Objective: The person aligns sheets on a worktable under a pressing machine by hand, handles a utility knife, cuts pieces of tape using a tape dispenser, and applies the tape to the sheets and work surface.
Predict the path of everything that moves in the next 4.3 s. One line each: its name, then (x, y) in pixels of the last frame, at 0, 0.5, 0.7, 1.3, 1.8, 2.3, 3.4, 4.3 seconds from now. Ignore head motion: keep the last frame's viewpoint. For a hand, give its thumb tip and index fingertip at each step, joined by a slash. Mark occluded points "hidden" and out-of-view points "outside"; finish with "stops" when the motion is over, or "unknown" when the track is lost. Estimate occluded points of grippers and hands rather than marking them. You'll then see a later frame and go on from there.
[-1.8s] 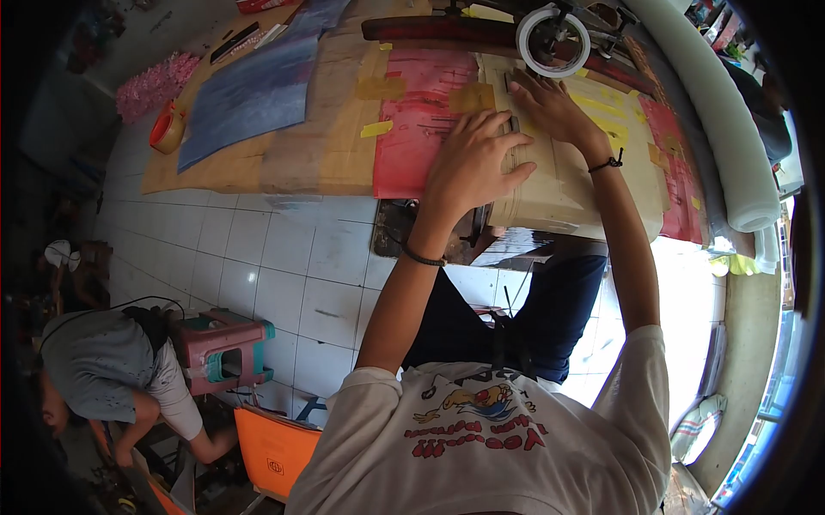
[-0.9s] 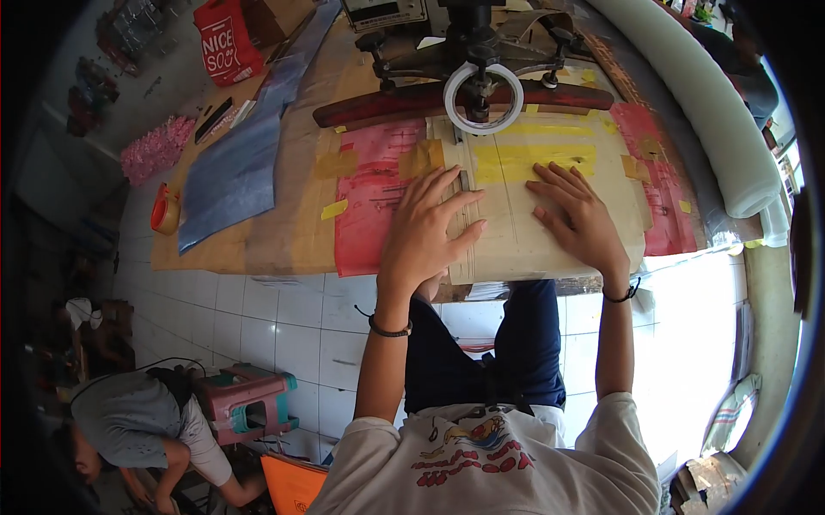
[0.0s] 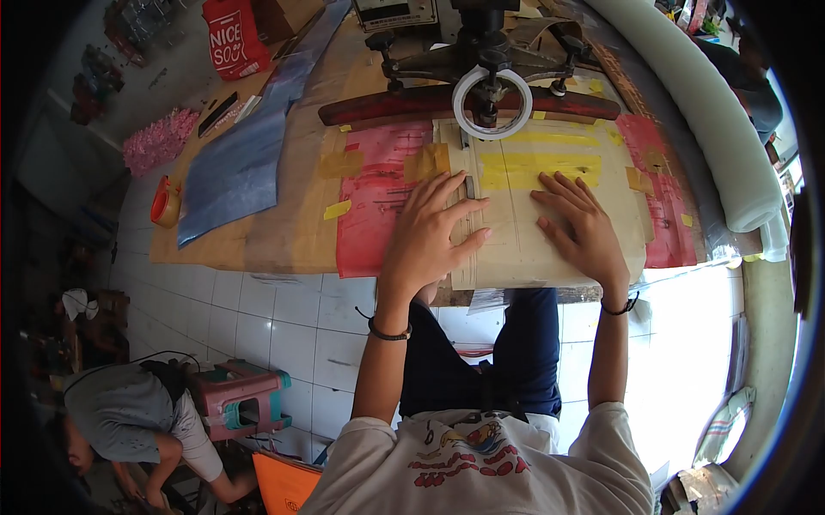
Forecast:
white tape roll: (492, 103) (492, 103) (492, 103) (513, 96) (512, 79) (581, 45) (568, 83) (568, 83)
right hand: (545, 221)/(539, 195) (548, 192)/(545, 166) (519, 130)/(523, 114) (548, 90)/(541, 79) (548, 71)/(539, 60) (618, 49)/(612, 36) (544, 207)/(542, 176) (542, 210)/(538, 177)

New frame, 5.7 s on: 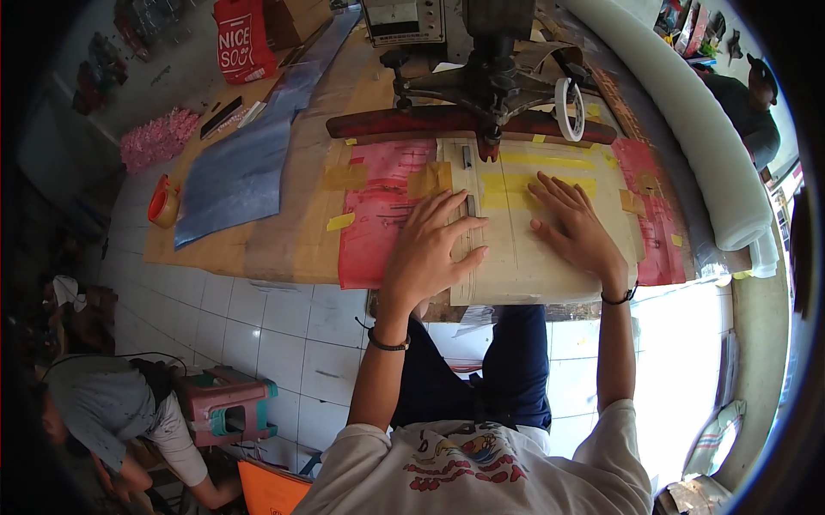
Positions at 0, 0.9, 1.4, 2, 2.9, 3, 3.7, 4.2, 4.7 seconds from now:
left hand: (482, 249)/(480, 221) (481, 249)/(480, 221) (481, 249)/(481, 220) (480, 248)/(480, 220) (479, 246)/(481, 217) (479, 246)/(481, 217) (479, 246)/(481, 217) (470, 239)/(472, 224) (461, 233)/(470, 221)

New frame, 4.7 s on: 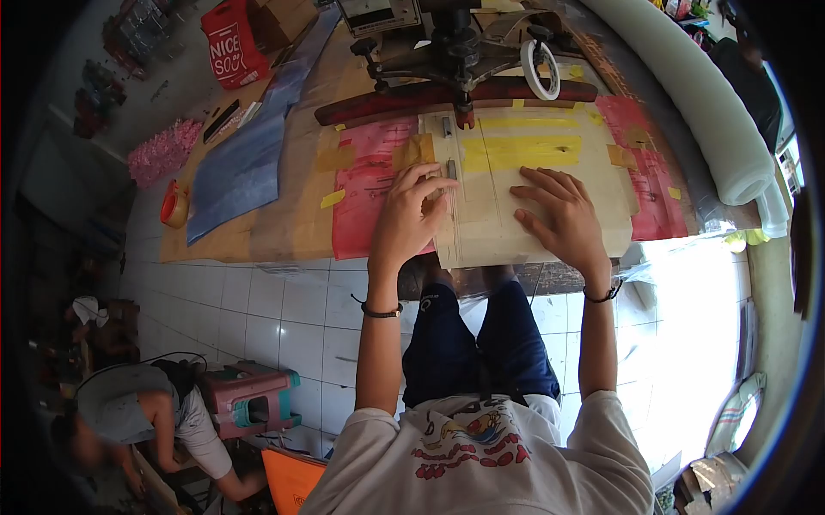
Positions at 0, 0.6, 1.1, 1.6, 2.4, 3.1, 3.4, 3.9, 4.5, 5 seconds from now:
left hand: (443, 197)/(451, 184) (459, 208)/(455, 191) (463, 217)/(455, 192) stops
right hand: (523, 212)/(521, 192) (499, 163)/(496, 139) (500, 164)/(490, 141) (493, 151)/(491, 123) (489, 145)/(488, 120) stops

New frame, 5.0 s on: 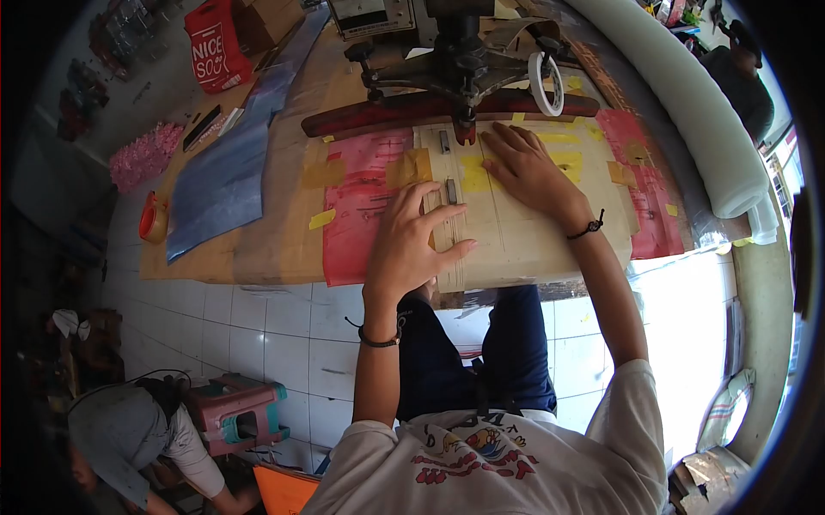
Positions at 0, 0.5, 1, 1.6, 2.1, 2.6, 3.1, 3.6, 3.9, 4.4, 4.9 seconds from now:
right hand: (490, 162)/(488, 134) (497, 164)/(493, 135) (557, 233)/(557, 214) (559, 235)/(557, 217) (560, 235)/(558, 217) (560, 232)/(558, 214) (559, 237)/(557, 219) (550, 236)/(556, 211) (488, 190)/(486, 155) (511, 264)/(513, 241) (520, 250)/(518, 241)

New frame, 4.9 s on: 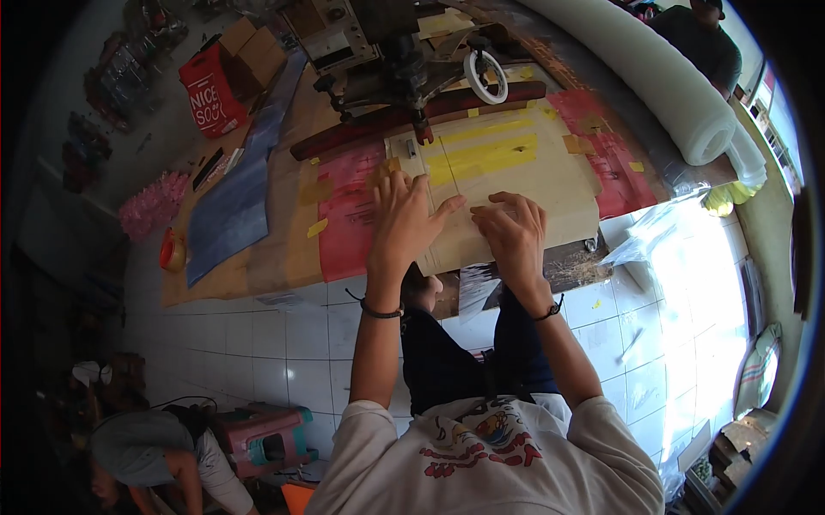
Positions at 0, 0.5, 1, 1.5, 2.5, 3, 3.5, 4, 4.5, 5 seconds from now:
long clear plastic sheet: (460, 206) (503, 218) (508, 166) (648, 161) (654, 167) (651, 177) hidden hidden hidden hidden
long clear plastic sheet: hidden hidden hidden hidden hidden hidden hidden (289, 214) (289, 214) (289, 260)
left hand: (460, 201)/(424, 176) (504, 177)/(490, 139) outside (579, 10)/(575, 5) (625, 87)/(603, 67) (658, 129)/(637, 113) (318, 245)/(291, 217) (259, 248)/(240, 250) (288, 239)/(269, 238) (257, 260)/(244, 253)
right hand: (483, 224)/(479, 216) (517, 239)/(550, 209) (505, 312)/(501, 306) (698, 332)/(692, 345) (696, 251)/(688, 259) (660, 289)/(667, 283) (521, 307)/(533, 279) (446, 308)/(456, 273) (433, 309)/(445, 270) (347, 324)/(343, 297)

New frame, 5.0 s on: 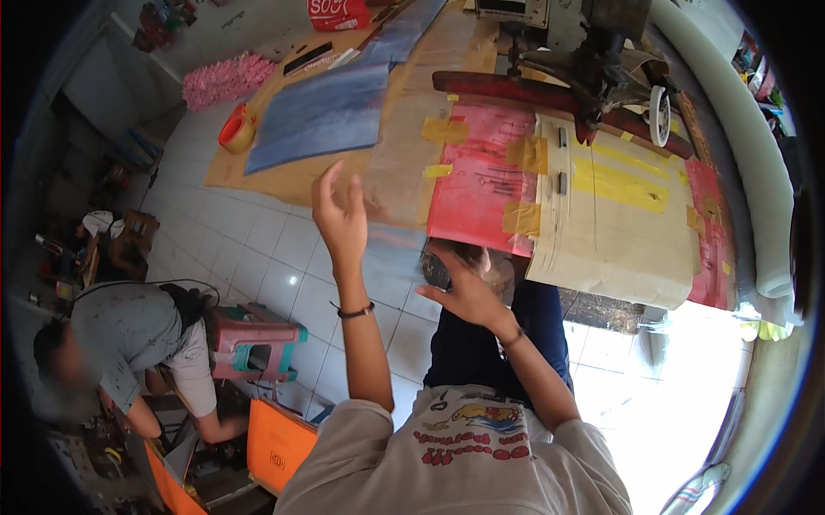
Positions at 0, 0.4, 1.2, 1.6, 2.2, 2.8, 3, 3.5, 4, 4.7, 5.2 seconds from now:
long clear plastic sheet: (393, 193) (393, 199) (385, 189) (388, 182) (373, 141) (355, 196) (330, 203) (346, 213) (359, 220) (405, 163) (437, 175)
left hand: (354, 178)/(340, 164) (368, 301)/(383, 284) (351, 265)/(339, 266) (322, 262)/(303, 243) unknown
right hand: (423, 286)/(429, 255) (396, 245)/(389, 256) (407, 267)/(396, 250) (407, 276)/(399, 249) (393, 257)/(384, 250) (380, 225)/(370, 213) (369, 171)/(364, 158) (348, 183)/(342, 152) (368, 137)/(372, 121) (381, 128)/(385, 101) (407, 319)/(353, 281)

